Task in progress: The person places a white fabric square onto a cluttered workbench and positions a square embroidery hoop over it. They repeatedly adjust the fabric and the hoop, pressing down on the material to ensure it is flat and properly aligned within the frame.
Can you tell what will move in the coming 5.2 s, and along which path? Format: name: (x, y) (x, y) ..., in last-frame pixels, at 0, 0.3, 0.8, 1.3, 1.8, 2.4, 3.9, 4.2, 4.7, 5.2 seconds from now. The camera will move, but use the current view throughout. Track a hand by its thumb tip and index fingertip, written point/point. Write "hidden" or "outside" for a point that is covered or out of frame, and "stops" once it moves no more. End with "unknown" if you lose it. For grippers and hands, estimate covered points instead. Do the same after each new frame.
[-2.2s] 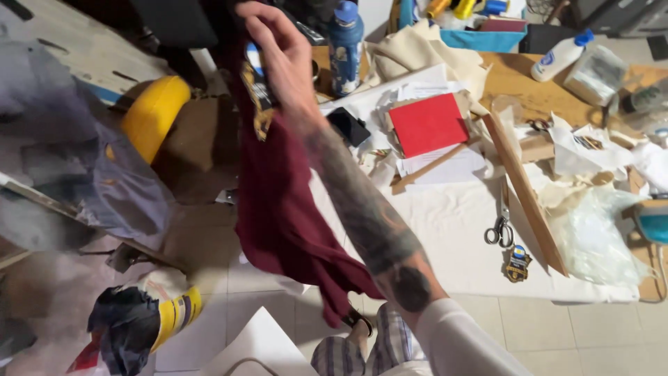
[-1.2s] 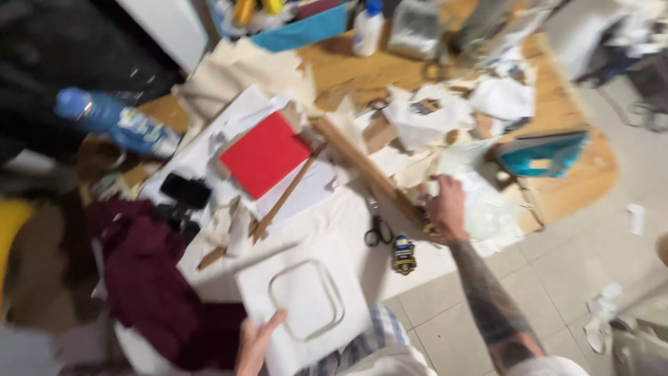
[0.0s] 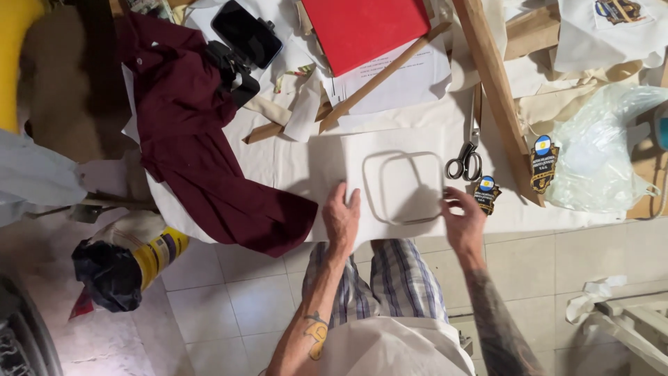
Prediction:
white fabric square: (395, 186) (414, 196) (382, 178) (381, 175) stops
square inner embroidery hoop: (403, 188) (459, 205) (382, 181) stops
left hand: (363, 193)/(353, 188) (383, 204)/(376, 198) (344, 186)/(332, 173) (373, 211)/(365, 161) (369, 220)/(363, 161) (370, 220)/(366, 161) (366, 220)/(363, 162) (364, 216)/(362, 161) (360, 207)/(366, 162) (365, 201)/(369, 160)
right hand: (443, 203)/(448, 189) (474, 221)/(483, 208) (412, 194)/(416, 182) (411, 194)/(413, 179) (410, 196)/(411, 174) (408, 194)/(410, 171) (402, 213)/(399, 156) (396, 213)/(401, 154) (386, 219)/(377, 156) (385, 218)/(373, 155)

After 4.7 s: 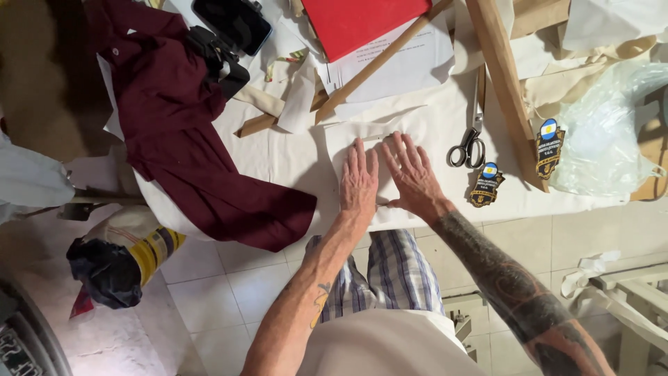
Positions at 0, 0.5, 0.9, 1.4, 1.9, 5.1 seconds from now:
white fabric square: (381, 167) (383, 167) (382, 168) (384, 170) (386, 167) (407, 189)
square inner embroidery hoop: (383, 170) (384, 171) (382, 173) (384, 174) (386, 169) (401, 193)
left hand: (366, 198)/(371, 151) (372, 191)/(374, 149) (370, 207)/(360, 161) (371, 200)/(361, 158) (366, 192)/(345, 158) unknown
right hand: (394, 210)/(383, 145) (392, 209)/(379, 144) (391, 210)/(382, 147) (388, 211)/(386, 148) (417, 180)/(453, 150) (464, 230)/(462, 230)

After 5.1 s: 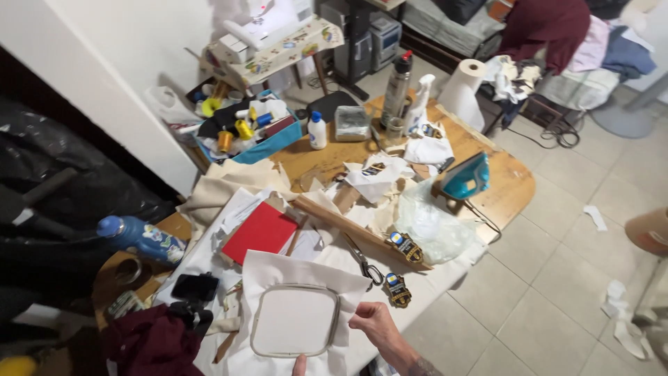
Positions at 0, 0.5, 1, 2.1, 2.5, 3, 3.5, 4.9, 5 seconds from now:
white fabric square: (297, 316) (305, 313) (303, 323) (321, 304) (314, 316) (337, 319) (340, 328) stops
square inner embroidery hoop: (295, 321) (302, 318) (303, 324) (318, 310) (312, 319) (336, 320) (340, 327) stops
right hand: (348, 321)/(344, 321) (356, 326)/(351, 317) (357, 326)/(350, 319) (369, 311)/(366, 314) (365, 319)/(362, 321) (377, 339)/(381, 344) (375, 355)/(379, 355) (377, 351)/(376, 349) (373, 348)/(374, 346)

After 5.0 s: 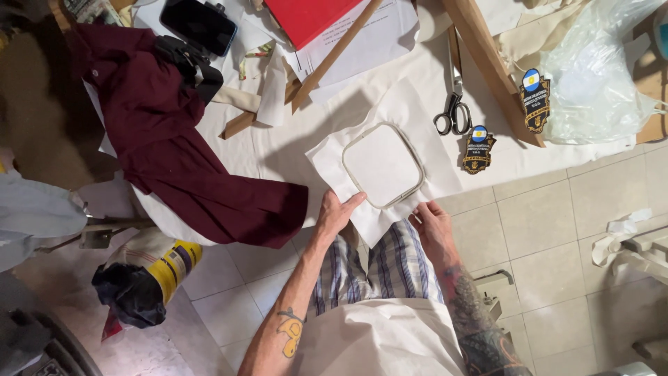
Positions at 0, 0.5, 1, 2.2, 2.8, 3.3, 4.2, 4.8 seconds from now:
white fabric square: (383, 165) (385, 168) (373, 165) (375, 163) (376, 153) (377, 148) (382, 134) (379, 139)
square inner embroidery hoop: (382, 165) (385, 168) (373, 166) (375, 164) (376, 153) (376, 147) (382, 137) (377, 138)
left hand: (359, 201)/(342, 194) (366, 200)/(348, 194) (361, 202)/(345, 197) (359, 197)/(336, 197) (350, 172)/(323, 141) (367, 184)/(359, 126) (368, 162)/(366, 113) (352, 145)/(331, 135)
right hand: (412, 205)/(414, 204) (413, 210)/(413, 208) (411, 195)/(410, 199) (407, 200)/(411, 205) (407, 197)/(413, 186) (392, 185)/(380, 117) (394, 171)/(372, 104) (365, 177)/(345, 118)

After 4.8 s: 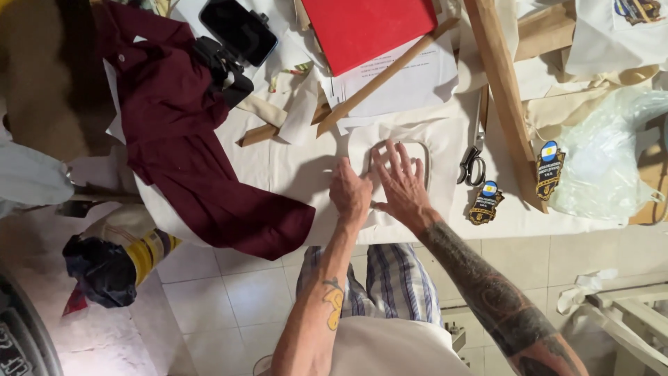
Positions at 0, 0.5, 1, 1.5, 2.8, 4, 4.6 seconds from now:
left hand: (370, 176)/(352, 163) (373, 176)/(353, 175) (371, 177)/(355, 176) (366, 183)/(349, 182) (368, 186)/(343, 174) (363, 183)/(361, 191) (369, 207)/(358, 216)
right hand: (378, 212)/(372, 153) (379, 211)/(372, 151) (412, 180)/(441, 149) (426, 178)/(449, 165) (420, 176)/(441, 181) (414, 180)/(420, 185) (424, 202)/(433, 197)

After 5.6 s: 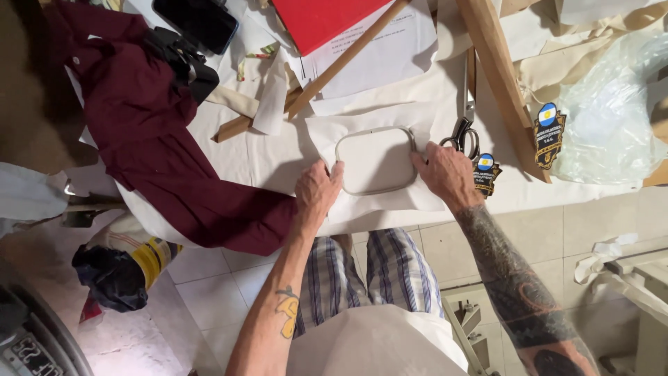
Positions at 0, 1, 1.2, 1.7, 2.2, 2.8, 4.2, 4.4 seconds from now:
white fabric square: (375, 161) (373, 160) (373, 161) (385, 164) (383, 161) (384, 158) (382, 197) (387, 199)
square inner embroidery hoop: (376, 160) (373, 159) (373, 161) (385, 164) (383, 161) (384, 157) (384, 197) (387, 200)
left hand: (341, 166)/(330, 178) (342, 170)/(343, 181) (341, 170)/(341, 182) (355, 180)/(334, 186) (360, 173)/(354, 186) (361, 173)/(359, 181) (352, 237)/(341, 221) (355, 239)/(344, 223)
right hand: (412, 160)/(430, 168) (418, 167)/(419, 172) (417, 167)/(422, 175) (420, 187)/(434, 176) (409, 163)/(429, 179) (419, 165)/(419, 173) (392, 224)/(413, 208) (392, 221)/(414, 207)

